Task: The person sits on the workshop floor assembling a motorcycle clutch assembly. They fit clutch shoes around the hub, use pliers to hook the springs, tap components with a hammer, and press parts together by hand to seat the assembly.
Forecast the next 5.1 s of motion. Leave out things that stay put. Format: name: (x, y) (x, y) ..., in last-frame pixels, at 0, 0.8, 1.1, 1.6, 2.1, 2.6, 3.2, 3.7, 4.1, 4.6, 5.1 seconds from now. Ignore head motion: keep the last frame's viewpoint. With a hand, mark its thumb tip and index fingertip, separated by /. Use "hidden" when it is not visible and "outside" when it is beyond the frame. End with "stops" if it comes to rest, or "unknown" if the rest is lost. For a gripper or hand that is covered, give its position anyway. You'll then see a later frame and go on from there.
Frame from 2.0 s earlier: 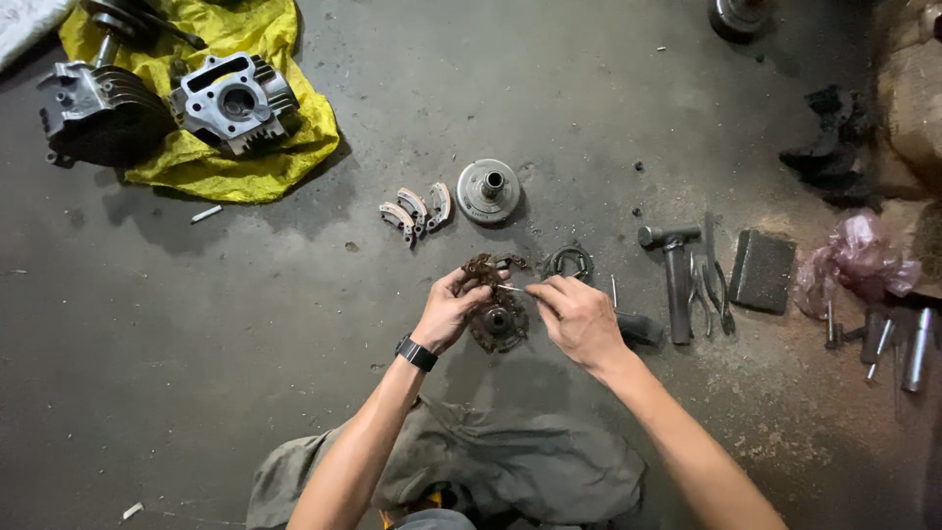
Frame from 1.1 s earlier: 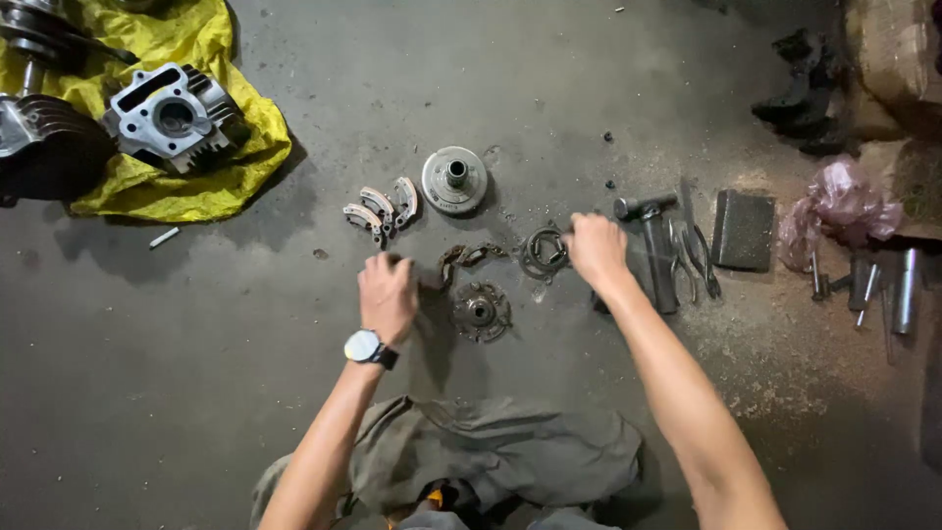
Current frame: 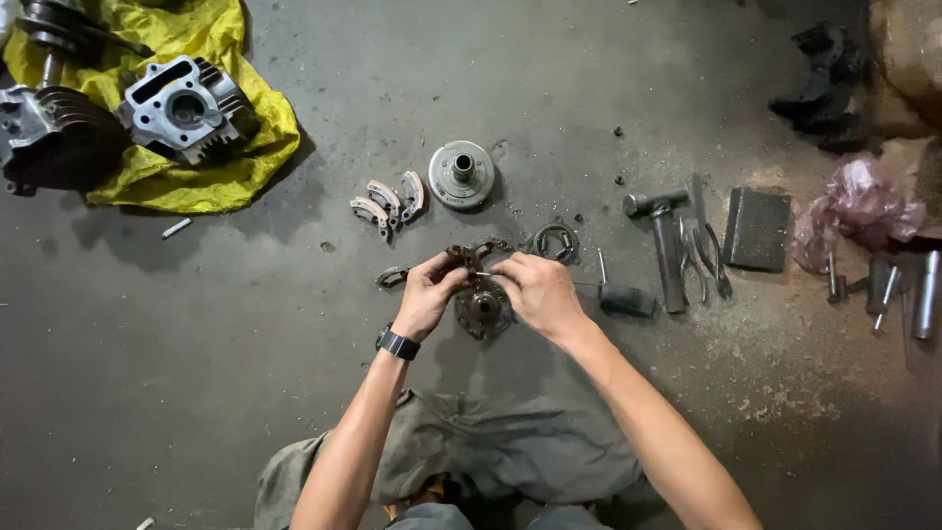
dark worn clutch shoe: (391, 275) (391, 275) (391, 275) (391, 275) (391, 275) (402, 275) (415, 275) (451, 265) (480, 269) (518, 275) outside
dark worn clutch shoe: (462, 259) (416, 253) (416, 253) (416, 253) (416, 253) (416, 253) (416, 253) (468, 221) (430, 255) (535, 248) outside
dark worn clutch shoe: (495, 246) (495, 246) (495, 238) (473, 249) (500, 292) (432, 272) hidden hidden hidden (527, 260) outside
thin metal pick rod: (490, 275) (591, 233) (581, 251) (505, 259) (593, 296) (605, 232) (630, 272) stops
left hand: (463, 270)/(469, 257) (462, 253)/(459, 239) (480, 254)/(478, 241) (472, 260)/(479, 246) (488, 301)/(492, 281) (439, 277)/(434, 258) (400, 288)/(395, 258) (437, 275)/(435, 251) (383, 286)/(373, 260) (454, 261)/(451, 235) (485, 242)/(483, 217)
right hand: (492, 281)/(496, 270) (603, 238)/(601, 229) (584, 256)/(589, 246) (512, 263)/(513, 254) (490, 321)/(521, 306) (613, 241)/(611, 231) (453, 251)/(447, 232) (479, 233)/(480, 218) (450, 270)/(441, 236) (515, 263)/(519, 253) outside

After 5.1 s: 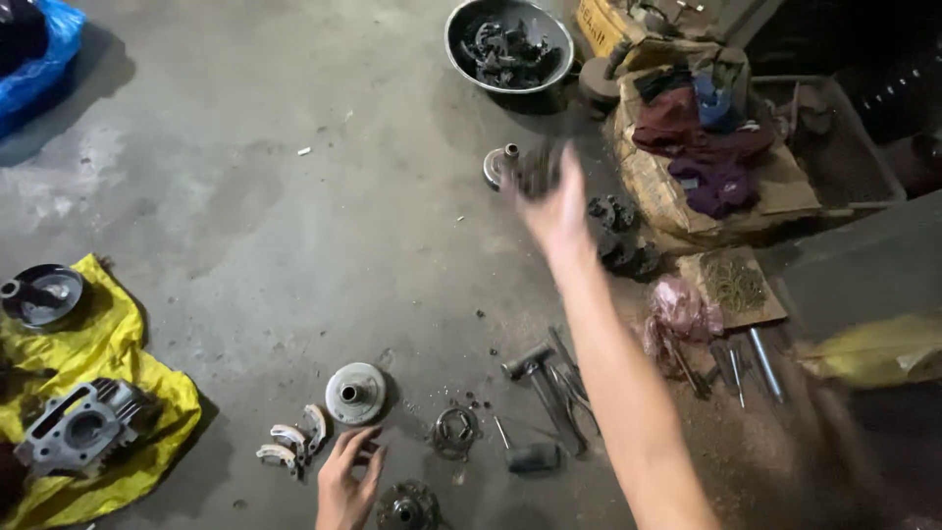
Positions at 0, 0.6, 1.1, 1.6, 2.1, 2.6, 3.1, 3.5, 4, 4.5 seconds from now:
new silver clutch shoe: (278, 456) (278, 456) (278, 456) (278, 456) (276, 449) (376, 495) (427, 487) (417, 512) outside (409, 529)
dark round clutch hub plate: (406, 509) (406, 509) (409, 513) (396, 498) (373, 508) (373, 508) (378, 495) (386, 486) (381, 494) (381, 494)
left hand: (382, 450)/(376, 427) (401, 476)/(398, 455) (406, 502)/(392, 493) (407, 506)/(395, 481) (299, 460)/(286, 458) (344, 492)/(356, 506) (371, 504)/(359, 488) (376, 499)/(370, 495) (348, 462)/(325, 455) (277, 458)/(280, 465)
right hand: (570, 157)/(545, 153) (419, 403)/(411, 401) (472, 437)/(478, 434) (438, 495)/(434, 482) (427, 493)/(424, 483) (414, 446)/(392, 466) (428, 496)/(425, 463) (418, 522)/(418, 484) outside/(382, 511) (413, 491)/(410, 474)

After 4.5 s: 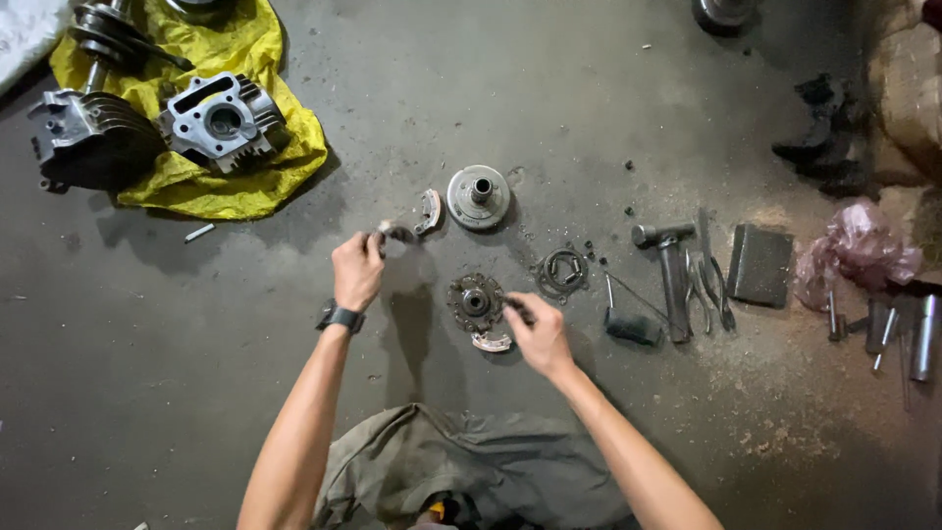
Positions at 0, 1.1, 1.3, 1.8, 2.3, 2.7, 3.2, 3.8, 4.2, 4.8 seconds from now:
new silver clutch shoe: (492, 342) (471, 335) (468, 334) (434, 303) (437, 300) (438, 298) (441, 295) (445, 272) (461, 267) (458, 269)
new silver clutch shoe: (396, 231) (508, 310) (506, 313) (497, 348) (500, 349) (500, 349) (500, 349) (477, 359) (452, 348) hidden
new silver clutch shoe: (428, 211) (428, 211) (428, 211) (432, 210) (481, 293) (540, 298) (516, 300) (510, 319) (523, 330) (521, 333)
left hand: (381, 235)/(379, 244) (494, 353)/(499, 335) (484, 359)/(490, 333) (427, 238)/(415, 220) (459, 298)/(460, 297) (451, 299)/(441, 276) (439, 314)/(432, 285) (442, 288)/(447, 266) (460, 290)/(465, 259) (482, 313)/(482, 286)
right hand: (507, 310)/(506, 296) (508, 317)/(505, 286) (505, 322)/(504, 290) (498, 325)/(505, 308) (525, 273)/(499, 282) (545, 304)/(534, 290) (514, 310)/(510, 277) (509, 330)/(508, 296) (553, 299)/(555, 286) (604, 259)/(608, 252)

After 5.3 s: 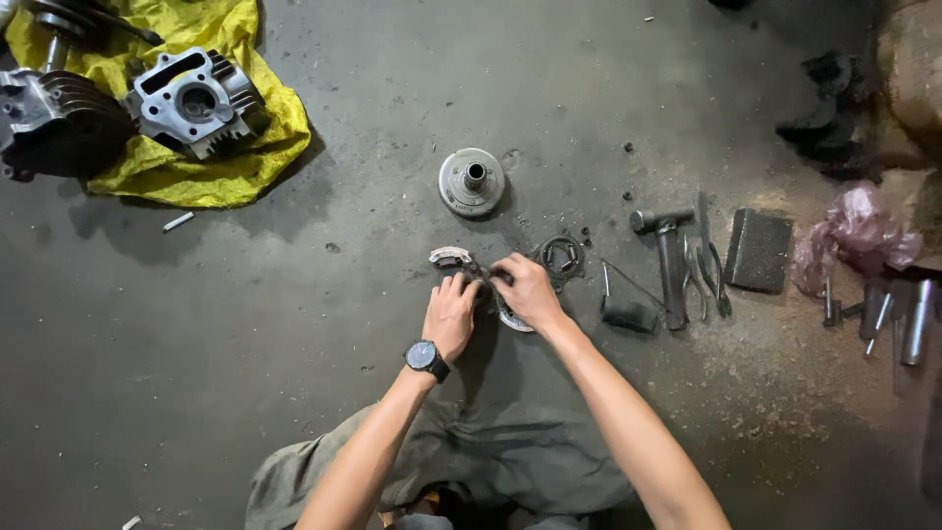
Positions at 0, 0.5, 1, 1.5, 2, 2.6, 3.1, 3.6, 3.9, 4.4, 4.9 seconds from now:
new silver clutch shoe: (450, 258) (450, 258) (450, 258) (398, 275) (417, 310) hidden hidden (422, 311) (422, 311) (438, 327) (454, 343)
new silver clutch shoe: hidden hidden hidden (443, 346) (498, 331) (503, 328) (503, 328) (503, 328) (503, 328) (502, 328) (509, 275)
new silver clutch shoe: (514, 321) (514, 321) (514, 321) (491, 293) (495, 253) (474, 259) (455, 263) (451, 264) (451, 264) hidden hidden
dark round clutch hub plate: (480, 291) (481, 290) (482, 292) (450, 295) (467, 292) (477, 303) (466, 294) (481, 304) (481, 304) (471, 296) (469, 286)
left hand: (467, 306)/(477, 282) (466, 305)/(477, 285) (466, 309)/(480, 284) (438, 305)/(439, 287) (469, 302)/(459, 292) (490, 260)/(501, 238) (447, 277)/(434, 270) (484, 277)/(486, 269) (499, 277)/(502, 278) (459, 304)/(468, 256) (471, 301)/(445, 259)
right hand: (494, 279)/(494, 268) (494, 278)/(492, 269) (598, 233)/(602, 223) (583, 232)/(590, 228) (489, 293)/(490, 281) (492, 294)/(495, 280) (594, 246)/(592, 230) (545, 267)/(544, 255) (510, 286)/(514, 273) (515, 296)/(519, 288) (533, 285)/(531, 280)

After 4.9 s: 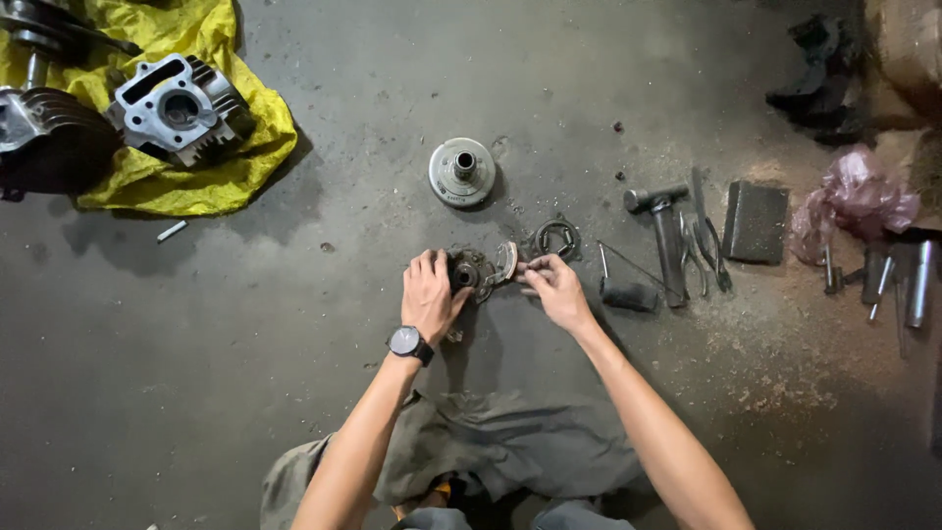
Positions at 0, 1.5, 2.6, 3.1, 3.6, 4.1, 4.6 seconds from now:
new silver clutch shoe: (455, 333) (484, 334) (521, 260) (448, 256) hidden hidden hidden
new silver clutch shoe: (506, 262) (507, 247) hidden hidden (465, 316) stops
new silver clutch shoe: hidden hidden hidden (495, 321) (502, 313) (498, 312) (492, 277)
left hand: (469, 290)/(440, 250) (481, 291)/(456, 261) (473, 292)/(460, 250) (460, 290)/(430, 282) (466, 294)/(452, 251) stops
right hand: (531, 271)/(528, 266) (498, 291)/(497, 282) (524, 258)/(530, 245) (532, 255)/(534, 231) (495, 277)/(491, 262) (486, 276)/(485, 268) (529, 268)/(532, 235)

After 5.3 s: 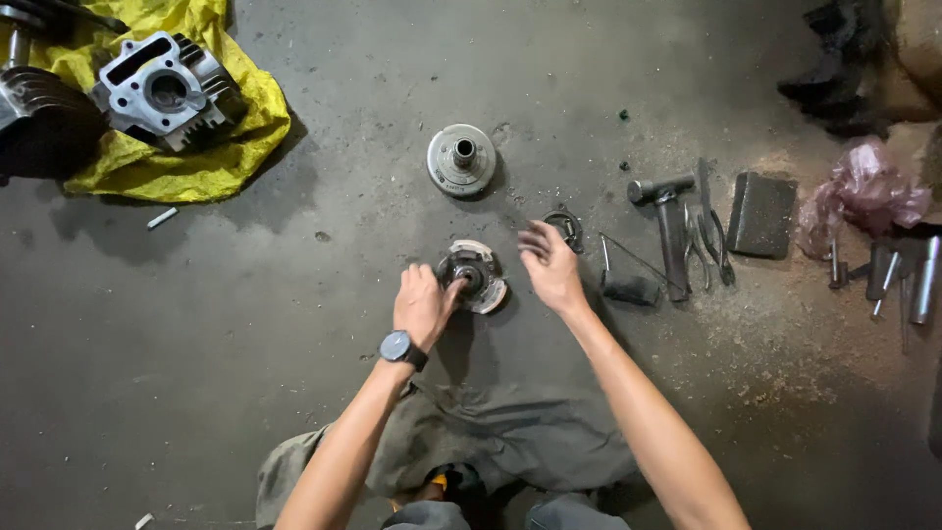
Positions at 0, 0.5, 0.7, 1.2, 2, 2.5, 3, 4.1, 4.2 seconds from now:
new silver clutch shoe: (493, 296) (504, 287) (506, 285) (509, 285) (515, 283) (512, 290) (513, 287) (501, 291) (500, 291)
left hand: (465, 283)/(434, 275) (472, 319)/(468, 245) (481, 318)/(467, 247) stops
right hand: (526, 252)/(531, 223) (500, 281)/(499, 262) (507, 269)/(505, 256) (498, 278)/(498, 263) (540, 242)/(540, 234) (515, 251)/(524, 248) (519, 261)/(518, 250) (499, 278)/(500, 266) (498, 279)/(498, 267)

